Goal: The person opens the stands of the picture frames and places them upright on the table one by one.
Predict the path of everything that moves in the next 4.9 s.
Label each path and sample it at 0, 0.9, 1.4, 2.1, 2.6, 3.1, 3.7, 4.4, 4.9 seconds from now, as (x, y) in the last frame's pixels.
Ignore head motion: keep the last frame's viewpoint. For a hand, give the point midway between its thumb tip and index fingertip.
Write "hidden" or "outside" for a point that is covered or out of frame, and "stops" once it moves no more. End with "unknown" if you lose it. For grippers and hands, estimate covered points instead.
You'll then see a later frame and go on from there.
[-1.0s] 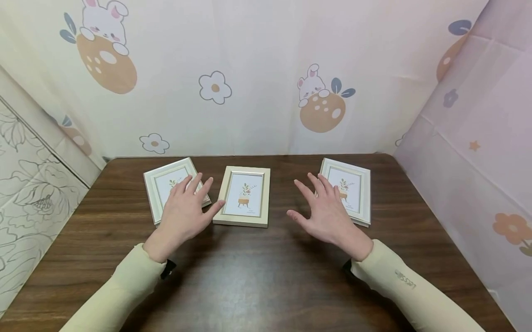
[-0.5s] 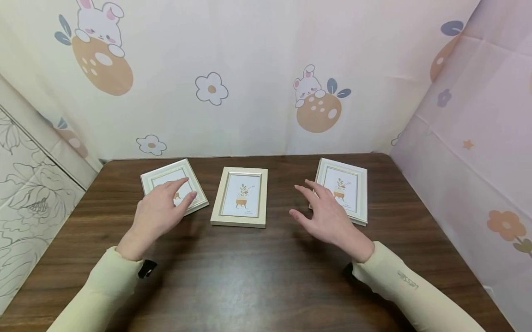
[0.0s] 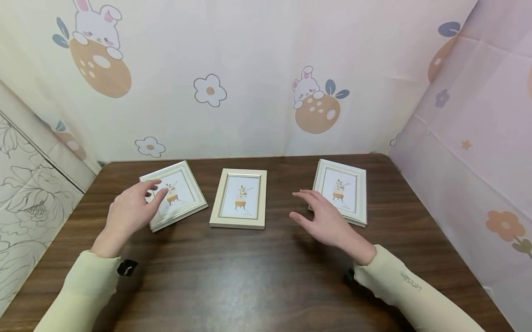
left hand: (170, 185) (146, 180) (141, 178) (139, 178) (142, 182) (145, 181) (148, 182) (148, 181) (143, 180)
right hand: (299, 205) (299, 211) (298, 213) (299, 216) (296, 220) (297, 220) (297, 220) stops

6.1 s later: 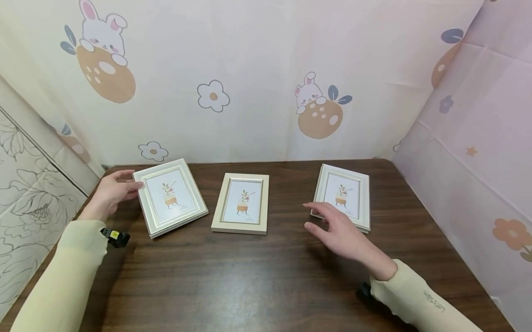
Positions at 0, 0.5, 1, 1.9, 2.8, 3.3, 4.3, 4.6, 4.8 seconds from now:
left hand: (145, 176) (142, 174) (139, 175) (136, 173) (136, 170) (137, 169) (135, 166) stops
right hand: (313, 215) (317, 213) (320, 211) (322, 210) (320, 213) stops

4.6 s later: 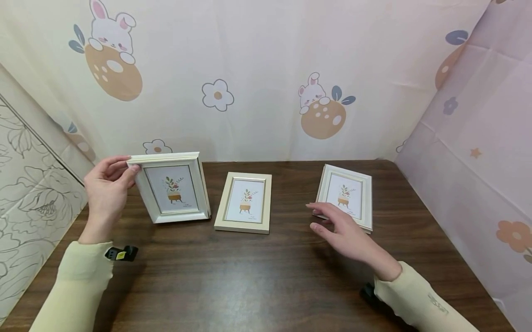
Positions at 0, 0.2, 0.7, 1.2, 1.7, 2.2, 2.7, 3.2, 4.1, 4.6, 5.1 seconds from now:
white picture frame: (173, 188) (173, 188) (177, 188) (180, 189) (189, 195) (202, 202) (211, 209) (218, 218) (224, 228) (225, 231) (228, 231)
left hand: (140, 161) (140, 161) (143, 157) (144, 155) (155, 157) (171, 160) (186, 164) (200, 166) (212, 170) (216, 171) (217, 171)
right hand: (318, 216) (319, 213) (326, 206) (328, 204) (329, 203) (319, 212) (303, 225) (290, 229) (266, 224) (257, 227) (250, 230)

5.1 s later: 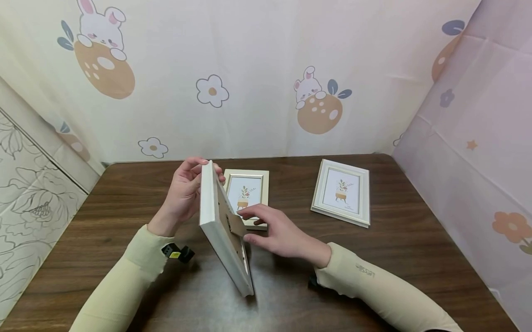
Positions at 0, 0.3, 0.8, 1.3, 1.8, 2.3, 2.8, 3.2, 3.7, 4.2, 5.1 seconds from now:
white picture frame: (225, 228) (224, 227) (223, 227) (223, 228) (221, 230) (219, 232) (217, 233) (216, 233) (217, 232) (217, 229) (191, 219)
left hand: (213, 168) (213, 168) (212, 168) (212, 169) (212, 170) (212, 171) (212, 172) (213, 173) (213, 172) (206, 170) (162, 174)
right hand: (248, 227) (246, 229) (246, 229) (248, 228) (251, 228) (253, 229) (256, 228) (257, 228) (257, 227) (262, 225) (289, 220)

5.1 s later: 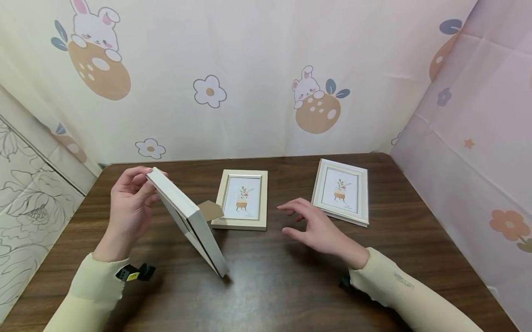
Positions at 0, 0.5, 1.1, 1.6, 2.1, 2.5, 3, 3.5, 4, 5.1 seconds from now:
white picture frame: (190, 221) (177, 211) (170, 199) (165, 184) stops
left hand: (159, 176) (141, 171) (132, 163) (124, 156) (129, 153) (132, 154) (132, 153) (117, 161) (125, 173) (201, 181)
right hand: (288, 221) (301, 219) (307, 213) (310, 211) (307, 215) (305, 224) (309, 219) (313, 214) (322, 211) (332, 202)

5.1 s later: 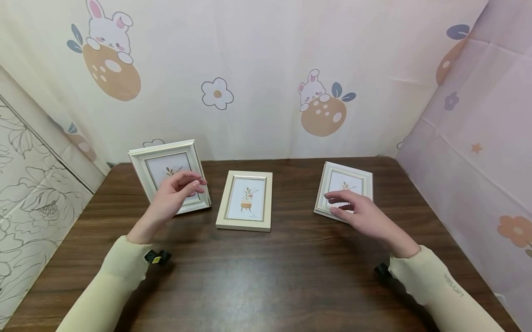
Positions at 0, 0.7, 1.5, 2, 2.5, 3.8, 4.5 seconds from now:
left hand: (207, 181) (241, 179) (253, 174) (252, 172) (244, 175) (246, 175) (248, 179)
right hand: (337, 205) (327, 211) (319, 221) (318, 222) (316, 223) (320, 219) (328, 209)

